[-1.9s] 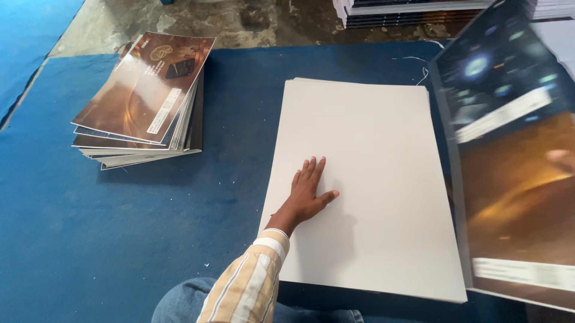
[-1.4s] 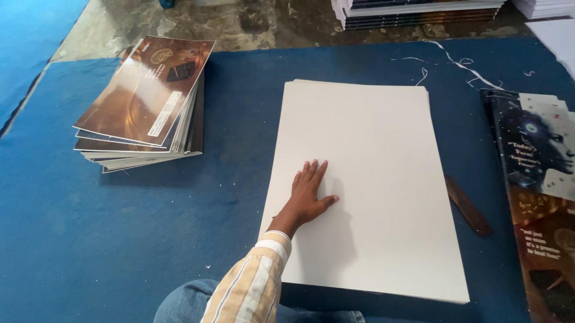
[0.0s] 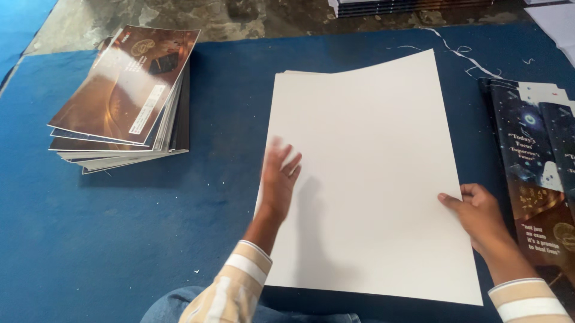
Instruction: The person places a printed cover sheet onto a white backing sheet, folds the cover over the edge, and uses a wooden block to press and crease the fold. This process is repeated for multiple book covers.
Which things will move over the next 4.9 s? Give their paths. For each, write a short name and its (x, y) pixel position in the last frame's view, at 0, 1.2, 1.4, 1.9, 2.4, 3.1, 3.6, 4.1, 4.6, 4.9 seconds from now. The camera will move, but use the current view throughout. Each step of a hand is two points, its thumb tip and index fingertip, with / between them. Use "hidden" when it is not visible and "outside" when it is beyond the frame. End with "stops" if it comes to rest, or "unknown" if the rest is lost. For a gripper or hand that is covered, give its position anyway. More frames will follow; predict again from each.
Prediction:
navy and brown printed cover sheet: (370, 179) (393, 185) (384, 181) (378, 169) (339, 172) (338, 178) (339, 180) stops
left hand: (300, 163)/(292, 146) (309, 184)/(300, 171) (311, 187)/(304, 175) (308, 175)/(305, 183) (301, 168)/(303, 182) (303, 179)/(288, 167) (301, 181)/(287, 168) (298, 182)/(288, 169) (305, 185)/(306, 177) (313, 186)/(309, 179)
right hand: (441, 197)/(452, 191) (485, 191)/(498, 176) (459, 173)/(470, 163) (368, 177)/(364, 149) (314, 189)/(316, 166) (342, 175)/(365, 141) (337, 180)/(361, 144) (335, 182)/(358, 145) stops

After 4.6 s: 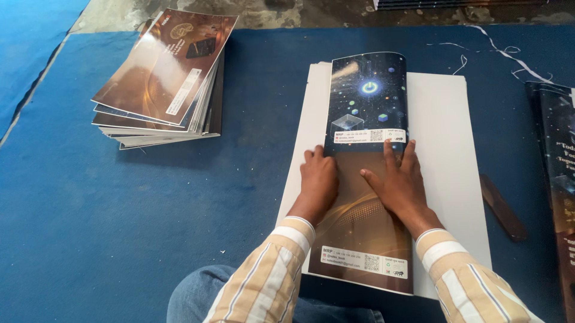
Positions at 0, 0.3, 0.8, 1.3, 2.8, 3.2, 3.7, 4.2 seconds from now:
navy and brown printed cover sheet: (366, 172) (365, 174) (366, 172) (365, 173) (368, 168) (368, 166) (371, 166) (374, 161)
flat dark wooden block: (503, 208) (503, 208) (498, 200) (495, 195) (398, 177) (403, 145) (403, 115) (408, 86)
left hand: (332, 173)/(333, 166) (339, 176)/(335, 168) (337, 182)/(350, 149) (337, 179)/(349, 149) (336, 198)/(350, 148) (336, 198)/(351, 147) stops
right hand: (363, 173)/(389, 140) (363, 173)/(389, 141) (472, 181)/(472, 167) (502, 208)/(507, 203) (405, 188)/(399, 170) (410, 157)/(406, 141) (408, 129)/(406, 113) (412, 102)/(413, 87)

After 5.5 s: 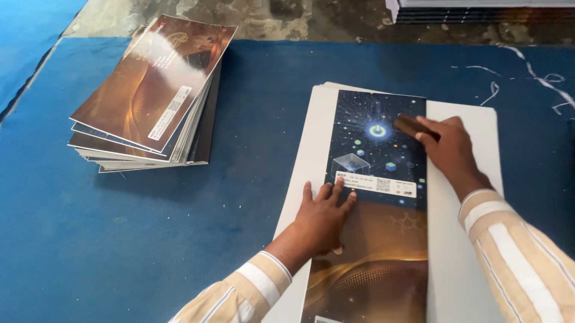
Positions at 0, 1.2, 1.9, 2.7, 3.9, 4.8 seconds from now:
navy and brown printed cover sheet: (375, 211) (373, 230) (373, 233) (374, 234) (401, 234) outside
flat dark wooden block: (414, 128) (408, 314) outside (534, 286) outside outside
left hand: (336, 255)/(354, 193) (332, 245)/(352, 191) (331, 243)/(352, 192) (332, 245)/(352, 190) (353, 250)/(328, 207) (354, 255)/(330, 212)
right hand: (417, 137)/(418, 117) (407, 278)/(394, 255) outside (518, 275)/(526, 253) (431, 240)/(436, 223) outside

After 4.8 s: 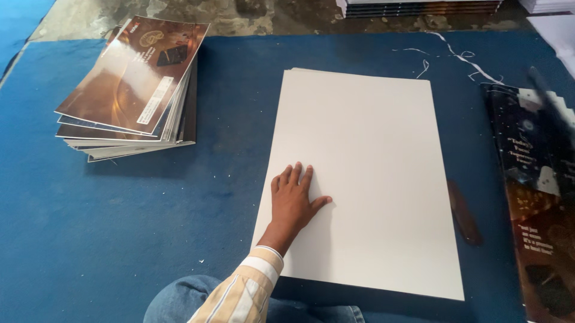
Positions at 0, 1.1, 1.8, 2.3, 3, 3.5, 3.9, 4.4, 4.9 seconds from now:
navy and brown printed cover sheet: (555, 170) (526, 186) stops
navy and brown printed cover sheet: (358, 179) (361, 180) (381, 181) (386, 181) (371, 168) (350, 165) (344, 166) (345, 170) (345, 173)
left hand: (331, 199)/(309, 168) (333, 200)/(310, 168) (307, 187)/(294, 164) (314, 185)/(307, 167) (317, 178)/(315, 176) (313, 162)/(313, 176) (319, 170)/(315, 181) (318, 174)/(298, 158) (306, 173)/(296, 162)
right hand: (534, 178)/(542, 176) (428, 195)/(449, 196) (475, 192)/(484, 190) (484, 175)/(492, 165) (361, 171)/(369, 141) (328, 180)/(339, 145) (328, 174)/(336, 146) (347, 160)/(371, 124) (341, 165)/(366, 129)

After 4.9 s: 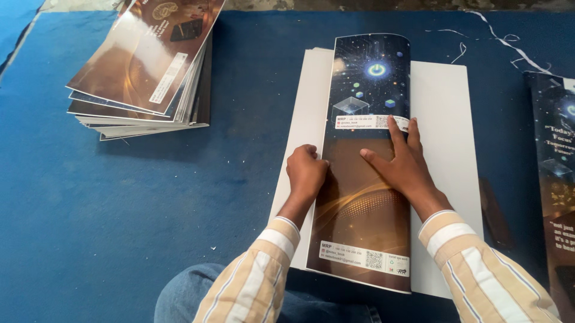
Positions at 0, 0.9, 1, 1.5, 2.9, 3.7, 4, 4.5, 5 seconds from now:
flat dark wooden block: (493, 210) (493, 210) (493, 210) (493, 210) hidden (505, 177) (398, 188) (395, 212) (407, 189)
left hand: (323, 162)/(314, 150) (316, 161)/(316, 151) (317, 162)/(318, 151) (328, 163)/(331, 152) (343, 167)/(354, 142) (342, 163)/(352, 143) (341, 168)/(351, 143) (334, 181)/(352, 141) (337, 179)/(352, 142)
right hand: (362, 155)/(391, 117) (357, 159)/(384, 122) (356, 160)/(384, 123) (354, 159)/(381, 123) (456, 194)/(450, 188) (500, 195)/(509, 179) (396, 207)/(383, 181) (395, 226)/(384, 203) (402, 201)/(397, 182)

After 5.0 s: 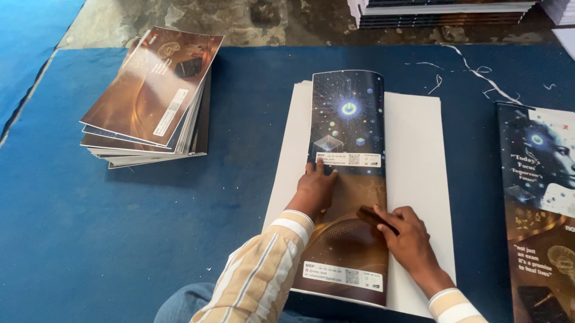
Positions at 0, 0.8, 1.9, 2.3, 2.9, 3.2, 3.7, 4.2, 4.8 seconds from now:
flat dark wooden block: (376, 219) (378, 176) (385, 123) (388, 101) (389, 86) (390, 84) (383, 104) (379, 132) (376, 190)
left hand: (322, 205)/(336, 170) (326, 198)/(335, 170) (331, 193)/(338, 169) (333, 192)/(339, 168) (337, 195)/(337, 166) (337, 199)/(335, 167) (327, 196)/(340, 163) (320, 207)/(338, 165) (323, 200)/(335, 164)
right hand: (379, 227)/(374, 208) (382, 185)/(378, 167) (388, 132)/(387, 117) (390, 111)/(393, 96) (389, 95)/(396, 83) (387, 91)/(397, 80) (384, 113)/(387, 97) (381, 141)/(377, 123) (380, 199)/(370, 180)

